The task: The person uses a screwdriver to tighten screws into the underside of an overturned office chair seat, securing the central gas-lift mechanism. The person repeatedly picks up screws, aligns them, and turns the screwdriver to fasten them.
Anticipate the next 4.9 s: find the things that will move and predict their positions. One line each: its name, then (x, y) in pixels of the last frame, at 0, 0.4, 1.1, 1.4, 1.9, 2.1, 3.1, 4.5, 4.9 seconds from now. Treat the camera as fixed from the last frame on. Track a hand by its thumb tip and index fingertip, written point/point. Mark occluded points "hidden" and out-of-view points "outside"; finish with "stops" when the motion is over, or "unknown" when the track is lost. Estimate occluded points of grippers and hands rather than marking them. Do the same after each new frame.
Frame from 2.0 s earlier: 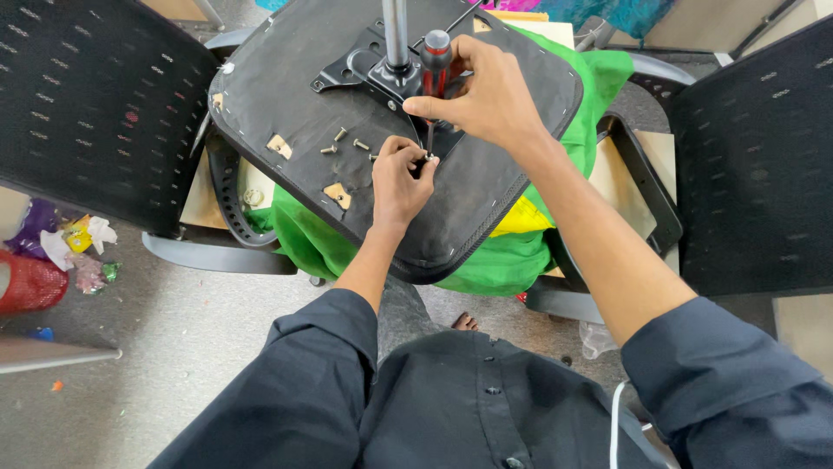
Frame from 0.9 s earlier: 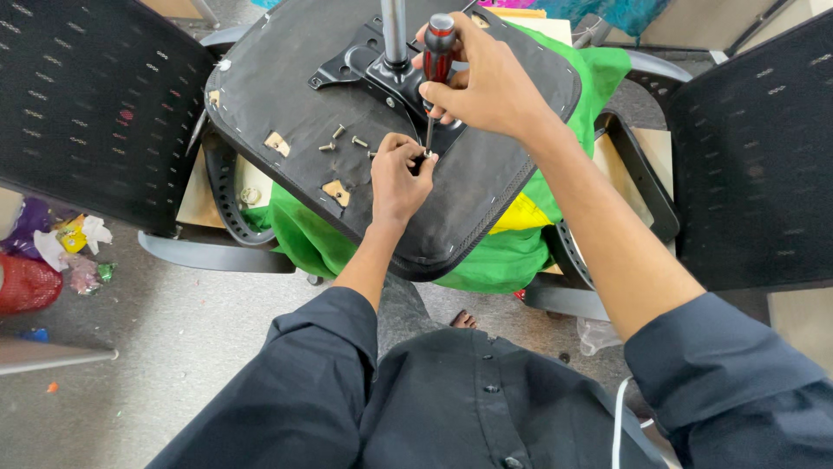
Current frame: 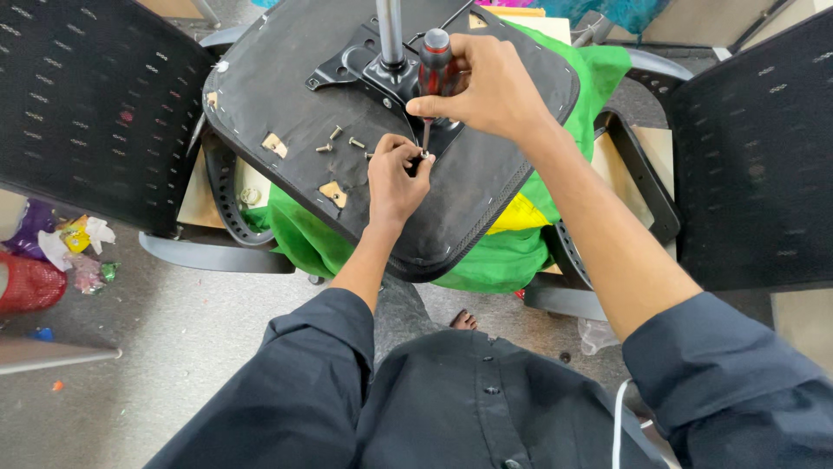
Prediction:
right hand: (416, 107)/(441, 79) (420, 97)/(413, 53) (419, 99)/(413, 61) (408, 103)/(430, 68) (418, 101)/(419, 59) (407, 101)/(429, 58) (422, 102)/(411, 69) (412, 104)/(419, 57) (400, 109)/(440, 71)

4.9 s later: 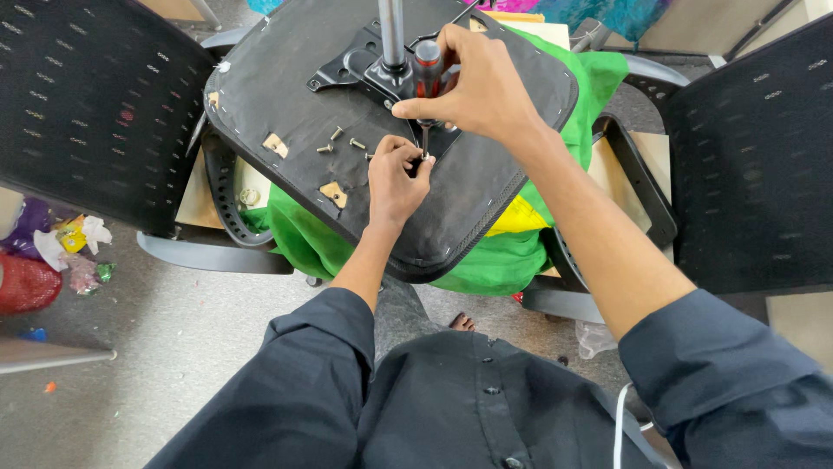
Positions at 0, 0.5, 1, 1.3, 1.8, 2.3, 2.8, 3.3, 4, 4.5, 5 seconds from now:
right hand: (403, 110)/(443, 73) (416, 112)/(423, 84) (416, 102)/(424, 54) (408, 111)/(428, 70) (420, 112)/(415, 85) (417, 102)/(436, 66) (421, 84)/(463, 83) (449, 91)/(428, 57) (440, 101)/(417, 70) (411, 91)/(427, 62) (419, 95)/(436, 74)

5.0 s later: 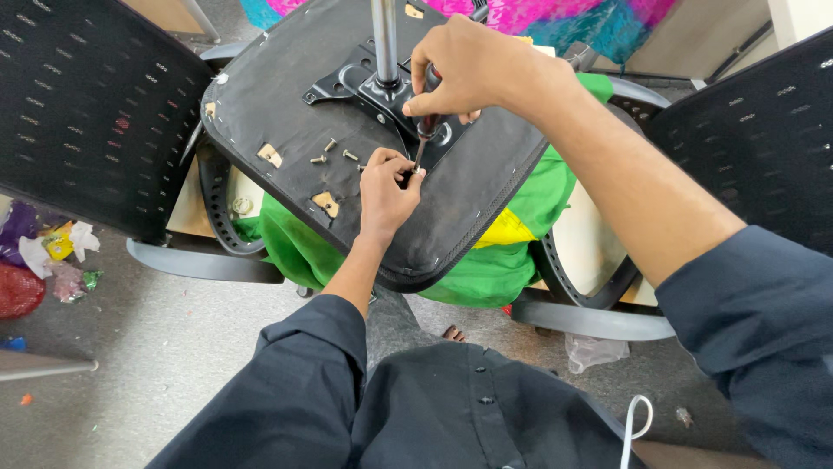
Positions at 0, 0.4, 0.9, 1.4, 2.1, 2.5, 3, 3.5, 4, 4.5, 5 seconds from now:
right hand: (414, 112)/(431, 92) (430, 121)/(425, 80) (406, 99)/(436, 93) (432, 111)/(432, 86) (440, 122)/(435, 95) (411, 107)/(437, 95) (418, 113)/(436, 96) (446, 116)/(431, 88) (407, 106)/(438, 97) (423, 115)/(441, 97) (437, 124)/(421, 90)

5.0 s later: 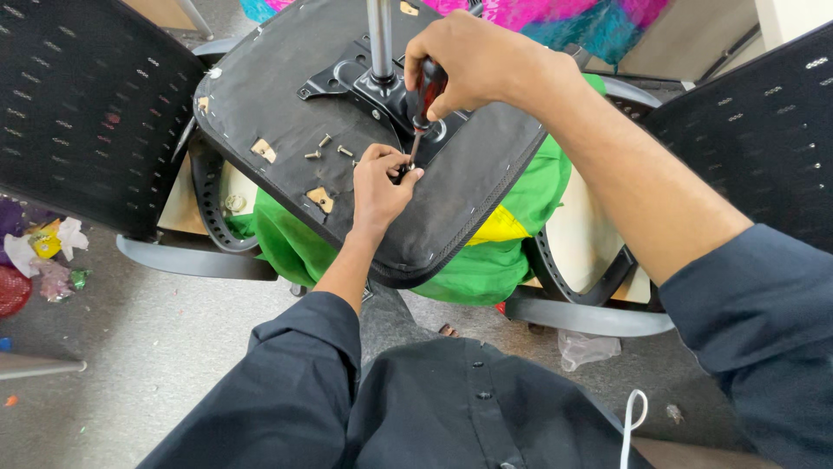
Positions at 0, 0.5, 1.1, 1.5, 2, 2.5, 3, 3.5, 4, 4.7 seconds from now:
right hand: (433, 118)/(418, 83) (403, 105)/(428, 93) (403, 108)/(433, 102) (428, 125)/(411, 80) (397, 111)/(426, 97) (424, 122)/(415, 96) (421, 120)/(427, 86) (408, 114)/(429, 97) (424, 118)/(411, 92) (428, 139)/(407, 97)

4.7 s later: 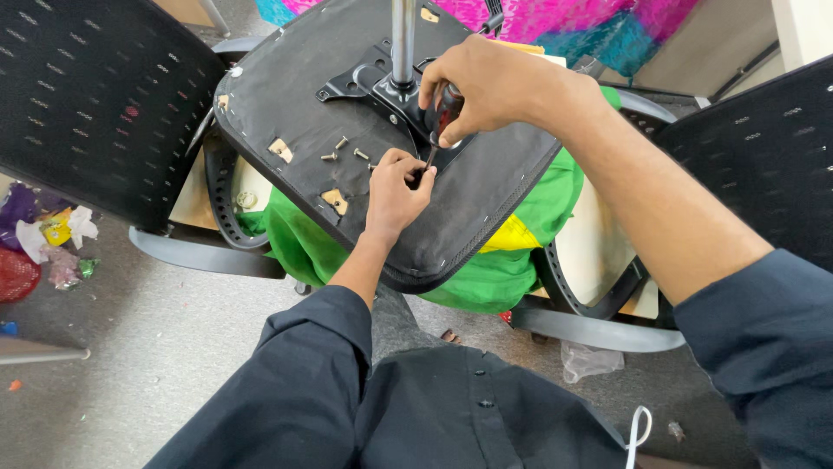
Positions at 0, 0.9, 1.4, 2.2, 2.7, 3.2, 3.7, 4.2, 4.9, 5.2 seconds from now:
right hand: (446, 145)/(428, 103) (442, 124)/(449, 90) (449, 137)/(429, 91) (459, 132)/(447, 99) (448, 141)/(435, 89) (427, 123)/(451, 108) (444, 128)/(449, 96) (451, 134)/(434, 87) (444, 130)/(431, 93) (430, 121)/(440, 94)

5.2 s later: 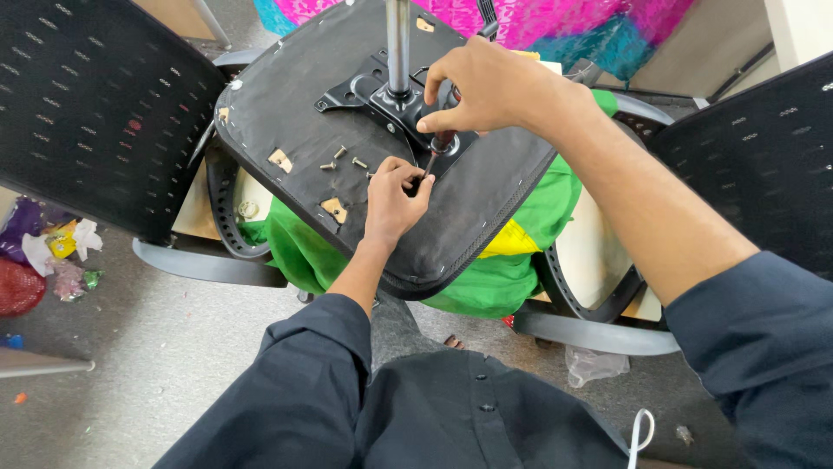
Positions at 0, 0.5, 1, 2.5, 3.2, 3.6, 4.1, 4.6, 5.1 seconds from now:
right hand: (428, 127)/(438, 100) (439, 136)/(431, 100) (448, 153)/(428, 106) (449, 134)/(433, 101) (455, 130)/(440, 104) (427, 126)/(453, 112) (423, 130)/(446, 112) (442, 143)/(434, 110) (453, 153)/(429, 106)

